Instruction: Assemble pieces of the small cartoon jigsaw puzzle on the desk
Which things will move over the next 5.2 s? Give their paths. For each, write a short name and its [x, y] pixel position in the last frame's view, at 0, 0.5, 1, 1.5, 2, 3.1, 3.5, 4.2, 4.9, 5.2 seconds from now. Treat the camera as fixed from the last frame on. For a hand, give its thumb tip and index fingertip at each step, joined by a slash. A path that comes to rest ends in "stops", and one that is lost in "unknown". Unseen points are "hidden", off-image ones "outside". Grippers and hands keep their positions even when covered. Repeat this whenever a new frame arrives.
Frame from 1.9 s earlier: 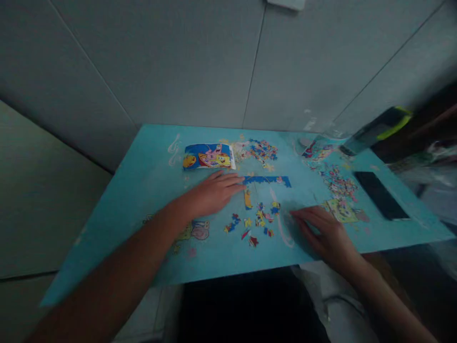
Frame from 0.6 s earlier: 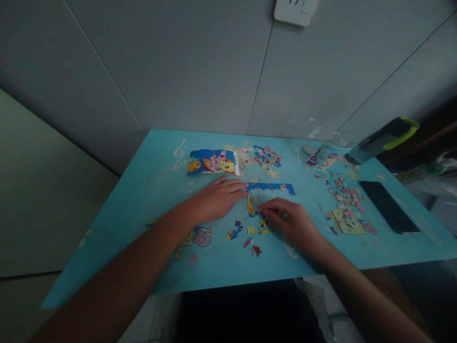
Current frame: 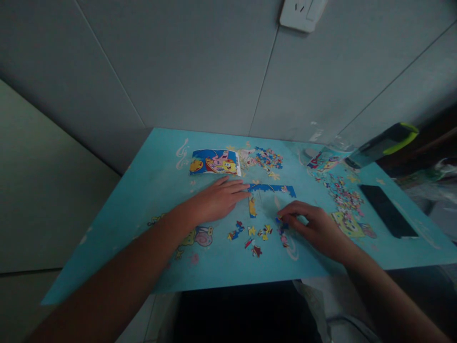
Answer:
yellow and blue corner puzzle piece: [280, 218] [258, 216] [257, 216] [257, 216] [257, 216] [253, 215] stops
right hand: [287, 218]/[278, 218] [264, 208]/[257, 208] [261, 218]/[258, 212] [262, 219]/[260, 212] [262, 219]/[258, 213] [257, 219]/[256, 210] [258, 218]/[256, 212] [264, 207]/[260, 206] [280, 191]/[275, 191] [291, 184]/[286, 186]

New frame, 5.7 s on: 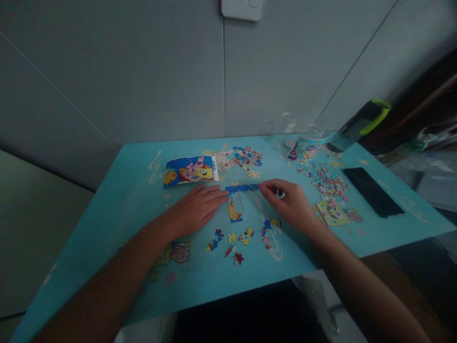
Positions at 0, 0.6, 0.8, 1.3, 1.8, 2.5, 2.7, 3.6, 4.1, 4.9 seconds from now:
blue edge puzzle piece with yellow patch: [267, 224] [269, 225] [274, 224] [273, 225] [249, 216] [245, 218] stops
right hand: [264, 191]/[260, 192] [272, 227]/[267, 223] [281, 223]/[277, 220] [274, 227]/[273, 225] [255, 214]/[251, 216] [250, 214]/[245, 217] [248, 215]/[243, 213] [245, 221]/[241, 219] [286, 192]/[284, 196] [291, 188]/[288, 194]

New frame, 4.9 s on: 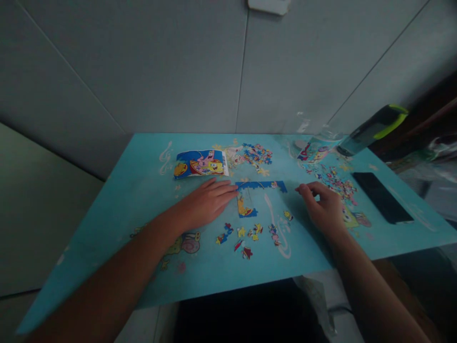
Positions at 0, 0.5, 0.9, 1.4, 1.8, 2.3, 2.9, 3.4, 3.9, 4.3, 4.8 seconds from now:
right hand: [301, 187]/[297, 193] [299, 189]/[297, 193] [298, 189]/[296, 194] [297, 190]/[296, 194] [296, 190]/[295, 194] [295, 191]/[294, 195] [295, 191]/[294, 195] [295, 191]/[294, 195] [294, 192]/[293, 195] [294, 192]/[294, 195] [245, 235]/[236, 227]

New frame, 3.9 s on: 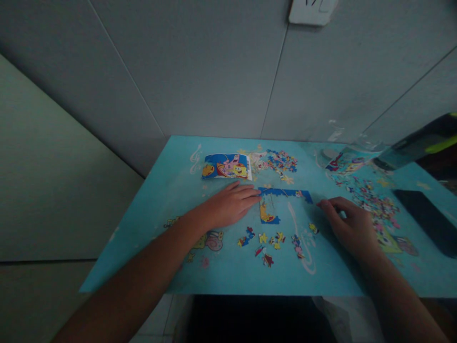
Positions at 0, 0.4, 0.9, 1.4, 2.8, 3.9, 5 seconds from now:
blue puzzle piece with dark red tip: [250, 232] [250, 232] [250, 232] [251, 233] [280, 219] stops
right hand: [322, 205]/[320, 208] [322, 205]/[320, 207] [267, 241]/[259, 233] [255, 237]/[250, 230] [286, 218]/[283, 219] [287, 215]/[281, 211] [306, 275]/[296, 265]

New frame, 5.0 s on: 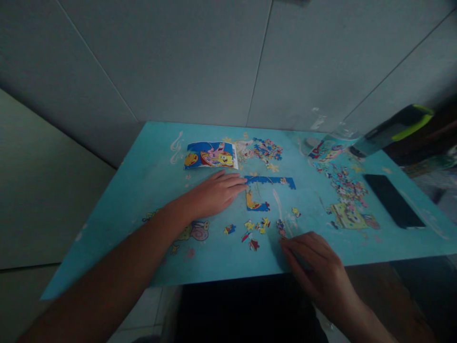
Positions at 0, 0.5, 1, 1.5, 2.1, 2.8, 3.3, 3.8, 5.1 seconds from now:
red puzzle piece with blue edge: [254, 245] [254, 245] [254, 245] [255, 247] [272, 208] stops
right hand: [289, 255]/[280, 247] [314, 212]/[310, 207] [290, 249]/[281, 242] [258, 251]/[246, 240] [278, 207]/[276, 210] [275, 206]/[276, 210] [273, 207]/[277, 212] [310, 194]/[311, 195] [287, 240]/[285, 234]

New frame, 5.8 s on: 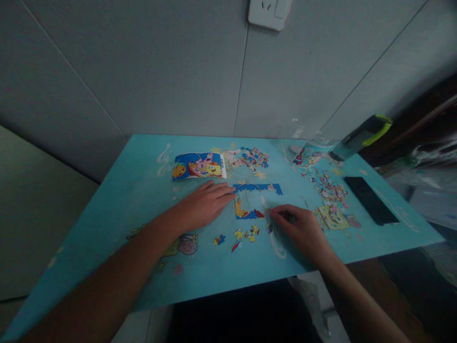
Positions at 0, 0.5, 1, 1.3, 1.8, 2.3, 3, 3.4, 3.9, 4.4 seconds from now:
right hand: [275, 214]/[271, 214] [273, 215]/[269, 216] [268, 216]/[263, 216] [269, 218]/[263, 216] [302, 198]/[298, 196] [299, 213]/[297, 211] [293, 215]/[292, 213] stops

